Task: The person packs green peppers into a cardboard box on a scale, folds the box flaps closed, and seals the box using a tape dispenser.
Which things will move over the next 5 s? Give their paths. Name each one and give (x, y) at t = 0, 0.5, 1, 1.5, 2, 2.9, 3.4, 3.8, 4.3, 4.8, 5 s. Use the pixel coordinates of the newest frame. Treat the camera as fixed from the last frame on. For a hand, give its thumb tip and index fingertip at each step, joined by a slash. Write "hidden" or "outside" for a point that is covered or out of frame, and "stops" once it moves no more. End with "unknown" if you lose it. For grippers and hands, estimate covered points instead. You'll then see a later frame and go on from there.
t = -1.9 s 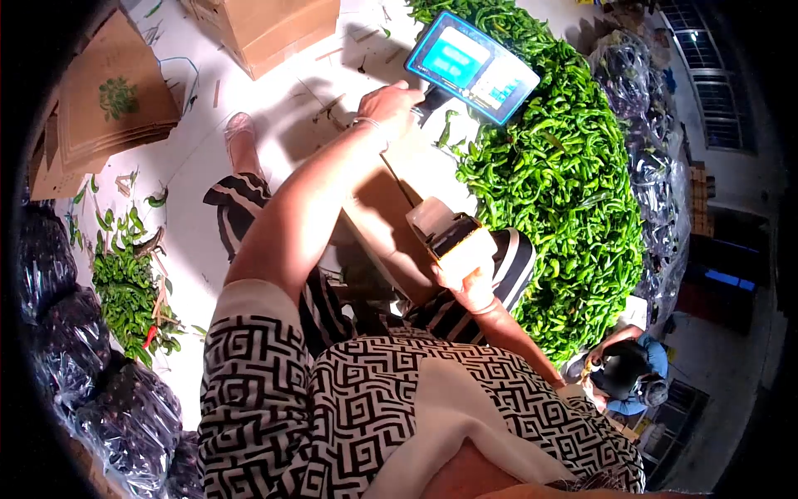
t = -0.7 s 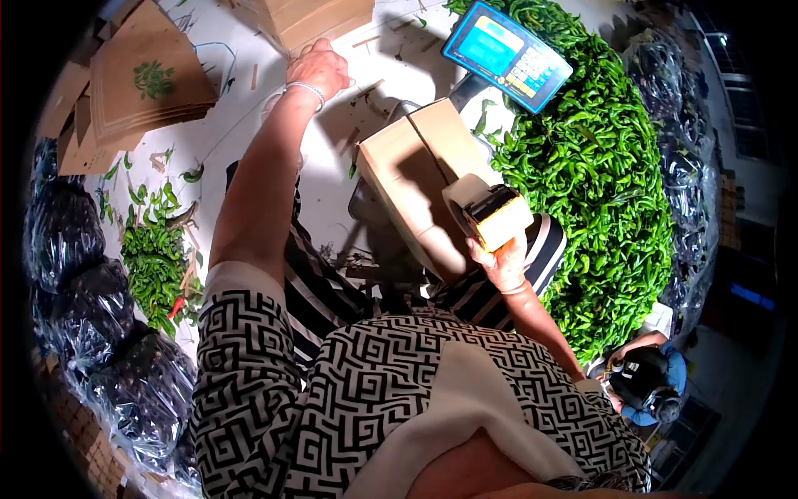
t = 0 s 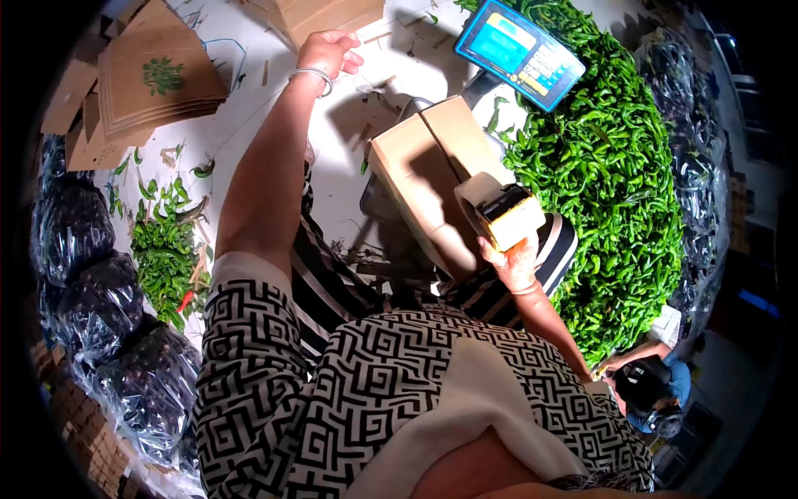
yellow tape dispenser with clear tape roll: (499, 211) (500, 209) (499, 210) (499, 205) (502, 210) (524, 221) (499, 209) (499, 213) (505, 226) (509, 234) (516, 225)
left hand: (353, 40)/(358, 44) (358, 65)/(364, 45) (363, 60)/(371, 43) outside (297, 63)/(297, 60) (275, 171)/(272, 172) (232, 188)/(238, 185) (354, 69)/(378, 50) (462, 185)/(474, 182) (469, 205)/(473, 185) (485, 196)/(485, 180)
right hand: (481, 241)/(505, 215) (480, 239)/(508, 213) (483, 237)/(509, 213) (484, 236)/(516, 205) (484, 241)/(501, 227) (500, 253)/(523, 229) (477, 238)/(519, 204) (484, 237)/(501, 218) (483, 246)/(493, 228) (511, 243)/(494, 228) (484, 251)/(497, 228)

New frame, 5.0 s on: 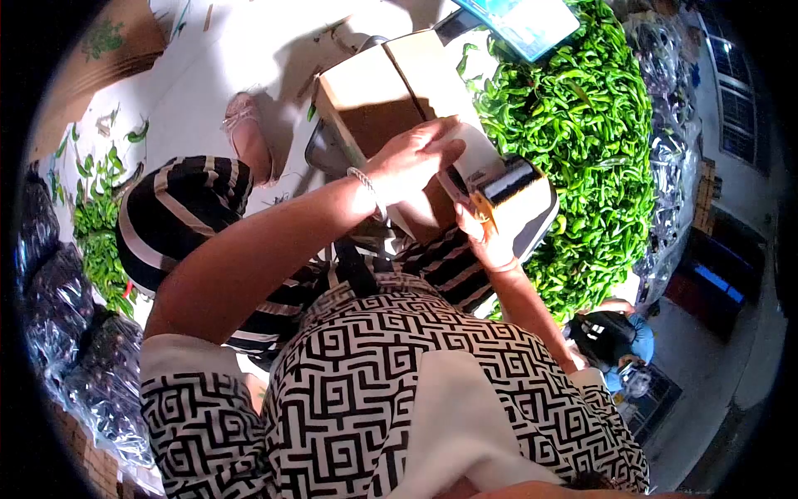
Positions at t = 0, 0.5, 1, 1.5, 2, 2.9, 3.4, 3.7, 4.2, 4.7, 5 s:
yellow tape dispenser with clear tape roll: (494, 181) (581, 224) (599, 272) (586, 280) (576, 278) (568, 247) (580, 242) (576, 233) (577, 249) (572, 264) (576, 269)
left hand: (461, 145)/(460, 127) (557, 241)/(567, 151) (586, 340)/(612, 270) (576, 335)/(598, 271) (548, 316)/(575, 258) (588, 267)/(587, 223) (594, 284)/(606, 227) (604, 250)/(597, 212) (589, 295)/(605, 241) (582, 303)/(596, 255) (578, 309)/(597, 259)
right hand: (454, 208)/(470, 182) (553, 258)/(565, 188) (589, 286)/(571, 236) (584, 294)/(559, 230) (584, 302)/(566, 225) (586, 246)/(558, 207) (598, 243)/(568, 190) (590, 235)/(570, 195) (587, 243)/(554, 192) (577, 242)/(548, 207) (583, 253)/(558, 221)

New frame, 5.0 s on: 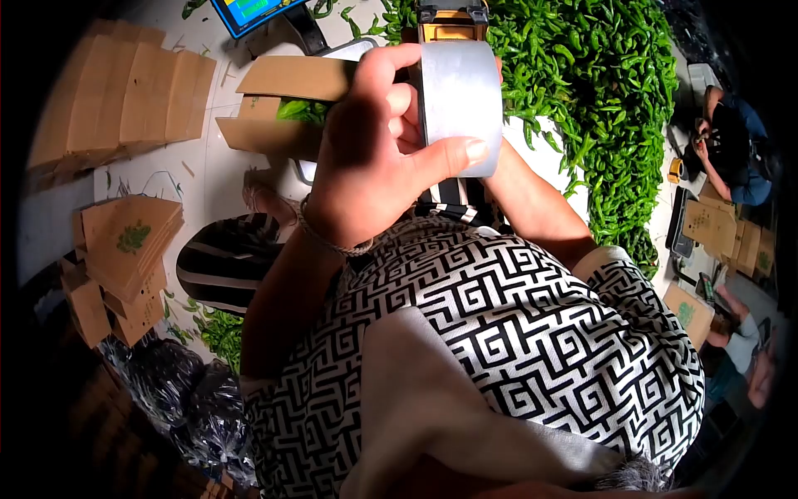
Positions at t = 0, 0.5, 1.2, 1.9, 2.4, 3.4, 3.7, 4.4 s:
yellow tape dispenser with clear tape roll: (459, 94) (457, 109) (446, 111) (429, 110) (429, 106) (425, 105) (426, 104) (424, 98)
left hand: (471, 146)/(426, 63) (453, 140)/(413, 79) (439, 172)/(395, 72) (424, 162)/(379, 77) (431, 147)/(375, 74) (427, 139)/(373, 70) (432, 155)/(376, 71) (414, 151)/(376, 88)
right hand: (500, 60)/(392, 74) (520, 70)/(422, 67) (479, 76)/(396, 90) (471, 67)/(395, 80) (465, 69)/(400, 72) (475, 71)/(402, 72) (475, 68)/(403, 70) (485, 69)/(408, 67)

